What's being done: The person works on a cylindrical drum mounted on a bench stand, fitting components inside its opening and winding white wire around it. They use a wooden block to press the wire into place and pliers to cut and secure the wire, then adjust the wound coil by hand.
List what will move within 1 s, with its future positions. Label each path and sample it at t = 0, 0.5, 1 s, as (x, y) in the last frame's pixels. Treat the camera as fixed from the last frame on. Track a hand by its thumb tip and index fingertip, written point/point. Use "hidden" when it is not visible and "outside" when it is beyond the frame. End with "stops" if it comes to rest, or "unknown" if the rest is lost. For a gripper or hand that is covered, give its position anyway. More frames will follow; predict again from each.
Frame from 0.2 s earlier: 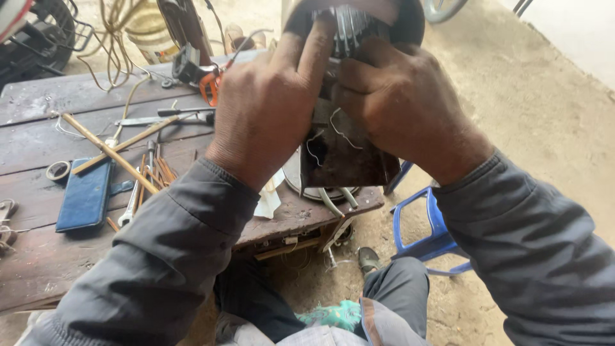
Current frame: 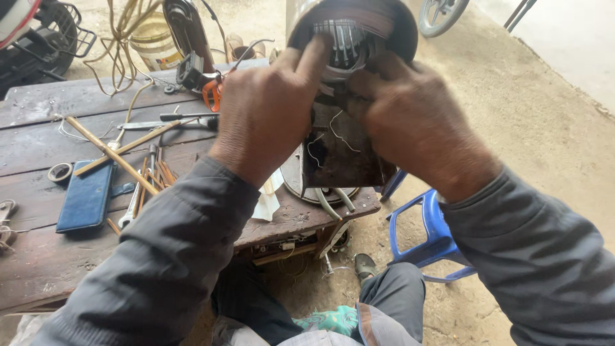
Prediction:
wound wire coil: (340, 74) (355, 75) (348, 87)
left hand: (300, 76)/(318, 38) (321, 88)/(325, 72) (323, 99)/(321, 100)
right hand: (353, 110)/(359, 105) (380, 94)/(391, 79) (361, 115)/(355, 90)

